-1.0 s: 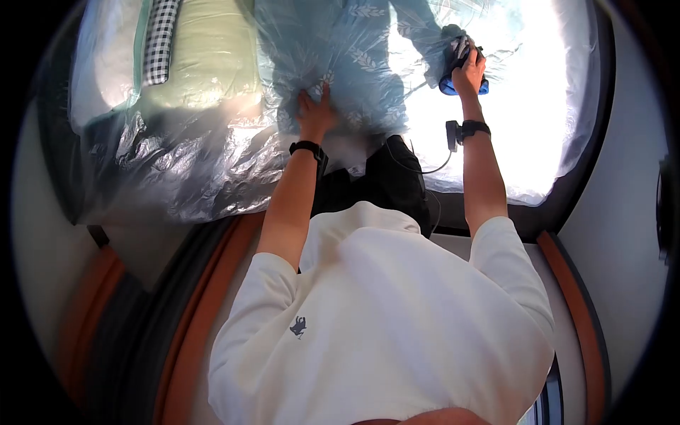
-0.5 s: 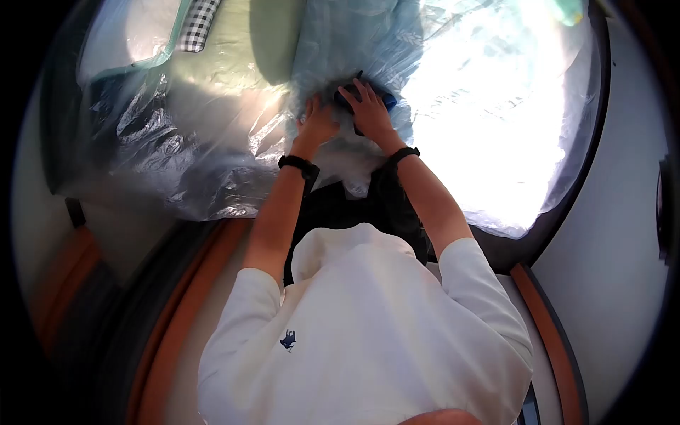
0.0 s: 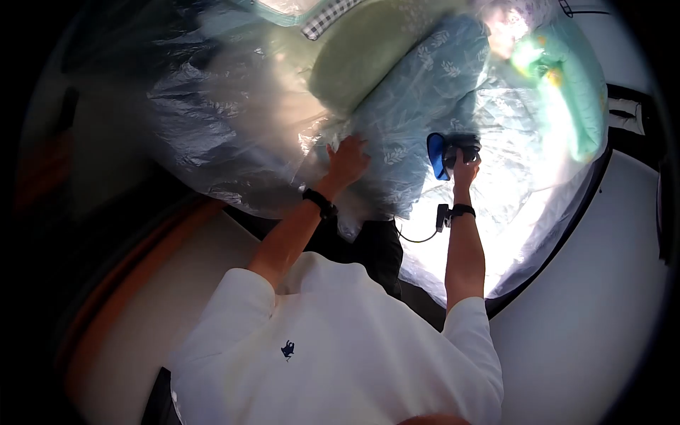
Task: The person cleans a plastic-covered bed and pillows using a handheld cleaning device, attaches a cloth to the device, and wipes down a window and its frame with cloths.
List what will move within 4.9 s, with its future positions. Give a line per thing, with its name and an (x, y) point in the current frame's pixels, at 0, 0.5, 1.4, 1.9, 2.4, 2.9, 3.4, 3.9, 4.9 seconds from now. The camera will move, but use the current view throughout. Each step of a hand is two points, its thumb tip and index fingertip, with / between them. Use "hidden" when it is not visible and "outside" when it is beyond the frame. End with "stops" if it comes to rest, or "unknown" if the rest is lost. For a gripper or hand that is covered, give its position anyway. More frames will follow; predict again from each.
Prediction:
blue and gray cleaning cloth: (452, 154) (412, 126) (430, 235) (414, 231) (436, 220) (445, 261) (475, 238) (474, 247) (479, 263)
left hand: (367, 164)/(367, 145) (346, 165)/(349, 139) (383, 181)/(401, 163) (384, 175)/(404, 164) (436, 232)/(436, 215) (450, 256)/(445, 249) (457, 229)/(470, 220) (462, 239)/(466, 230) (477, 264)/(476, 257)
right hand: (455, 148)/(474, 151) (396, 139)/(403, 120) (443, 211)/(452, 219) (412, 231)/(426, 237) (443, 225)/(449, 219) (458, 256)/(460, 250) (465, 244)/(472, 235) (469, 247)/(475, 240) (480, 269)/(487, 262)

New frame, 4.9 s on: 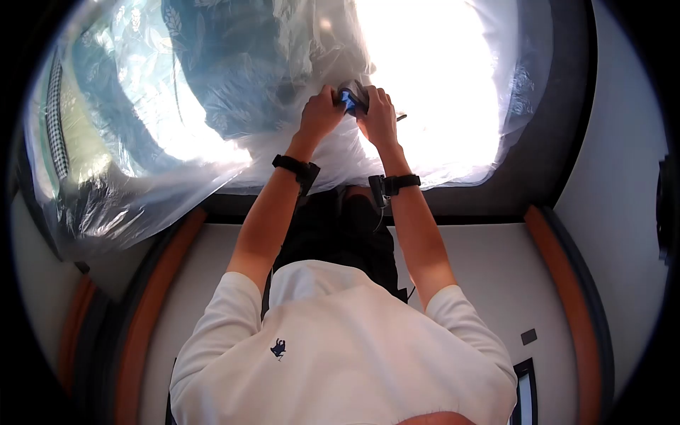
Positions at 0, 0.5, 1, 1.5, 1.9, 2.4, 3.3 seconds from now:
blue and gray cleaning cloth: (353, 100) (363, 33) (448, 13) outside (505, 58) (653, 222) outside
left hand: (343, 106)/(335, 98) (332, 31)/(332, 23) (327, 6)/(319, 11) (337, 2)/(331, 4) outside (639, 233)/(646, 133) outside
right hand: (359, 108)/(363, 86) (391, 40)/(384, 24) (447, 13)/(458, 5) (388, 1)/outside (501, 61)/(510, 63) unknown

